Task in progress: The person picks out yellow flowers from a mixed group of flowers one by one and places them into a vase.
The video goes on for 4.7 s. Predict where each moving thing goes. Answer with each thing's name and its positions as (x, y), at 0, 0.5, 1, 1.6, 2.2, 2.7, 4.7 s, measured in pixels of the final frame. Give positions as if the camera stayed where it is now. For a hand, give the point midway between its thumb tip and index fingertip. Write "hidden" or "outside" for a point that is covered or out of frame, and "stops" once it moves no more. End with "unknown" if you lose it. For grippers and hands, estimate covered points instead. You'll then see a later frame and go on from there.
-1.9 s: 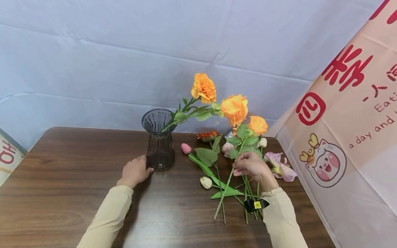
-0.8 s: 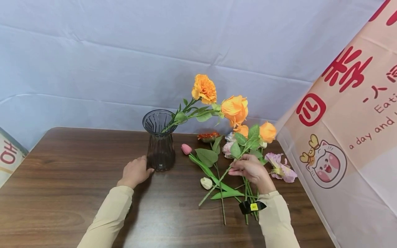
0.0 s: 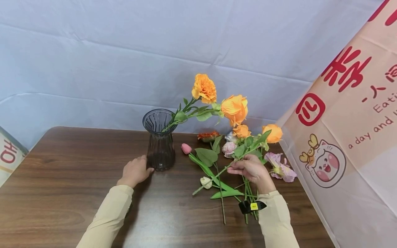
orange-yellow rose: (271, 134) (272, 132) (274, 129) (279, 125) (281, 122) (282, 122) (283, 107)
right hand: (236, 164) (236, 162) (237, 158) (237, 152) (237, 149) (237, 148) (232, 116)

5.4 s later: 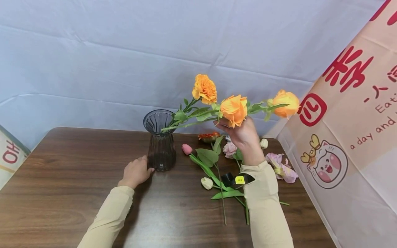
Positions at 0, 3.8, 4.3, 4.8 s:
orange-yellow rose: (283, 104) hidden hidden (223, 80)

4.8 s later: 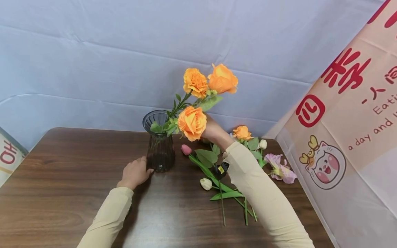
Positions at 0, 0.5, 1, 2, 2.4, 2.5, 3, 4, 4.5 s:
right hand: (192, 122) (197, 126) (208, 133) (222, 160) (224, 165) (223, 166) (222, 168) (220, 168) (219, 170)

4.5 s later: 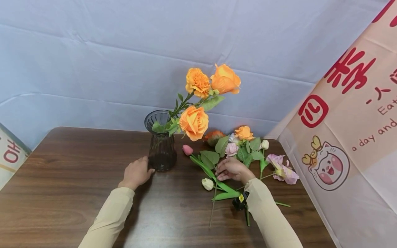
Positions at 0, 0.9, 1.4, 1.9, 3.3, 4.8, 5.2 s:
dark orange sunflower: (215, 138) (219, 134) (233, 131) (243, 130) (262, 140) (272, 144) (276, 141)
right hand: (221, 170) (222, 169) (225, 165) (228, 164) (233, 165) (237, 158) (239, 154)

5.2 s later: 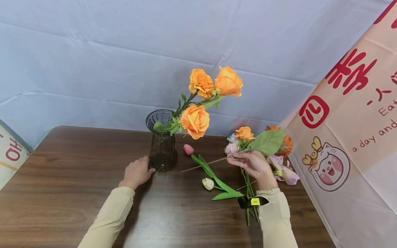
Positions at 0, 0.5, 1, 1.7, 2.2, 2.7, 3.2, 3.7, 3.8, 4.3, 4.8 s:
dark orange sunflower: (277, 141) (282, 134) (283, 124) (281, 121) (281, 119) (280, 118) (281, 113) (277, 105) (276, 103) (271, 100) (268, 99)
right hand: (239, 154) (242, 145) (241, 134) (238, 127) (236, 123) (230, 124) (227, 121) (223, 118) (221, 118) (217, 117) (213, 117)

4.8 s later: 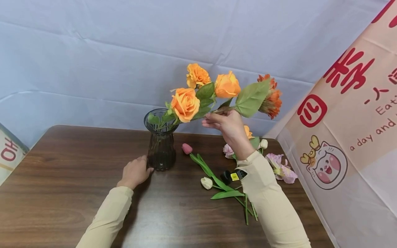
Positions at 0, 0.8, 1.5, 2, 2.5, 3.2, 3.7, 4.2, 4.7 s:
dark orange sunflower: (267, 97) (256, 90) (240, 88) (232, 90) (224, 92) stops
right hand: (212, 114) (203, 112) (201, 117) unknown

